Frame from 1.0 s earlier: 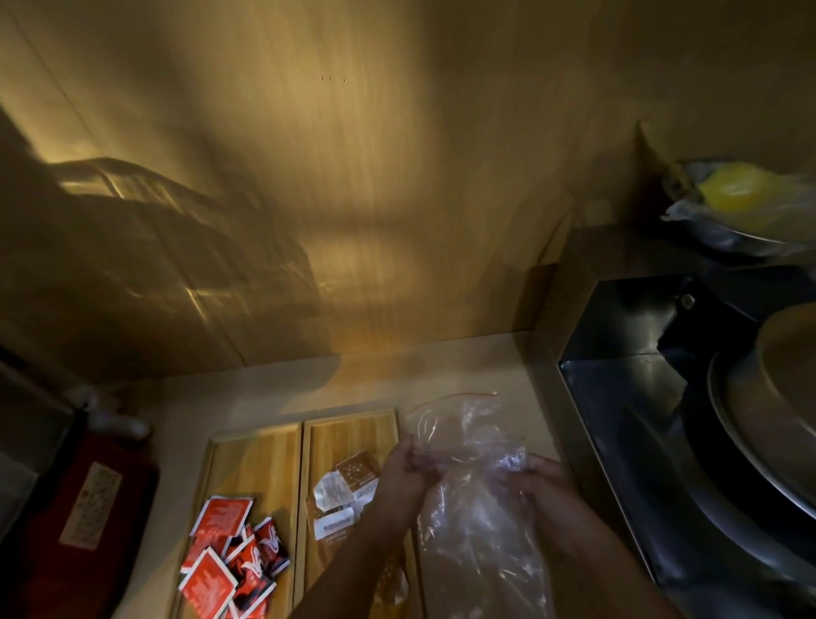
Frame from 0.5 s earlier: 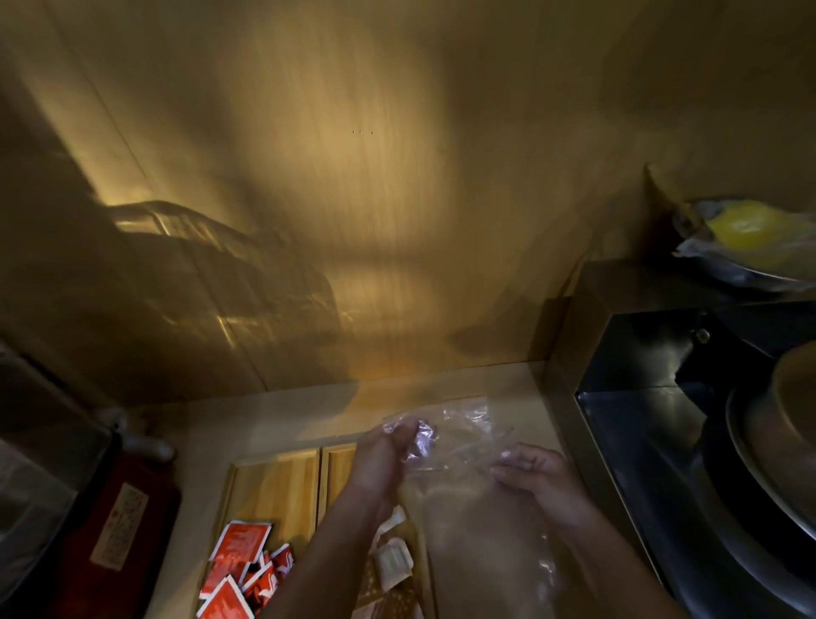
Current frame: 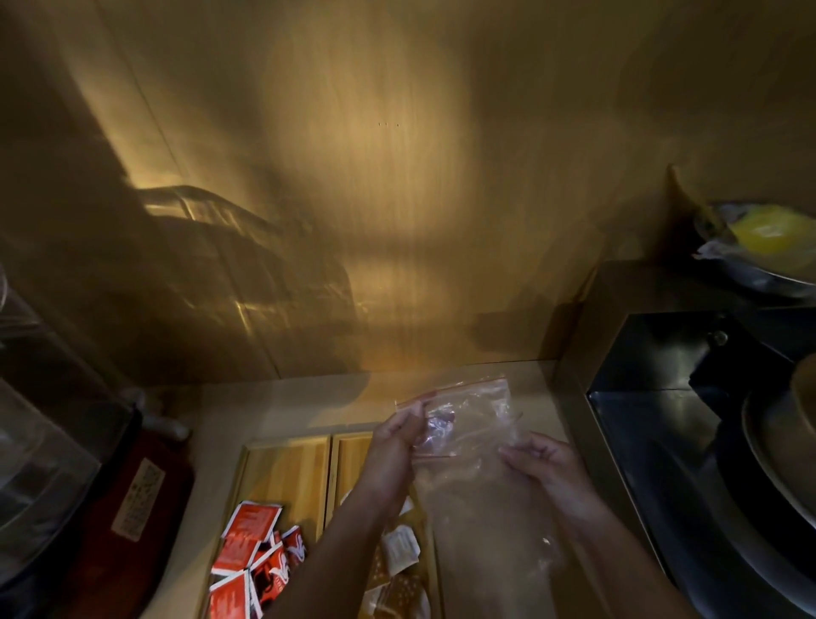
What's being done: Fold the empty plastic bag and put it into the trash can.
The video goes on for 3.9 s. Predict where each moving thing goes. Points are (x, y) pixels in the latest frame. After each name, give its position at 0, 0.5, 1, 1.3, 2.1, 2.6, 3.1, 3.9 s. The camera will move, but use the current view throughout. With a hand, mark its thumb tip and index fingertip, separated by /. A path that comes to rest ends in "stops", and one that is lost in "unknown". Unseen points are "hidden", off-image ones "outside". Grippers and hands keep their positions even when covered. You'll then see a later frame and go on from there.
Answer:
clear plastic zip bag: (479, 491) (478, 480) (482, 472) (490, 464) (470, 523) (344, 530) outside outside
left hand: (423, 405)/(440, 398) (452, 442)/(454, 423) (437, 459)/(443, 456) (435, 456)/(444, 457) (439, 538)/(432, 507) (314, 546)/(311, 525) outside outside
right hand: (497, 455)/(496, 453) (497, 415)/(491, 439) (506, 454)/(502, 457) (514, 472)/(504, 456) (510, 473)/(490, 460) (374, 539)/(383, 487) outside outside

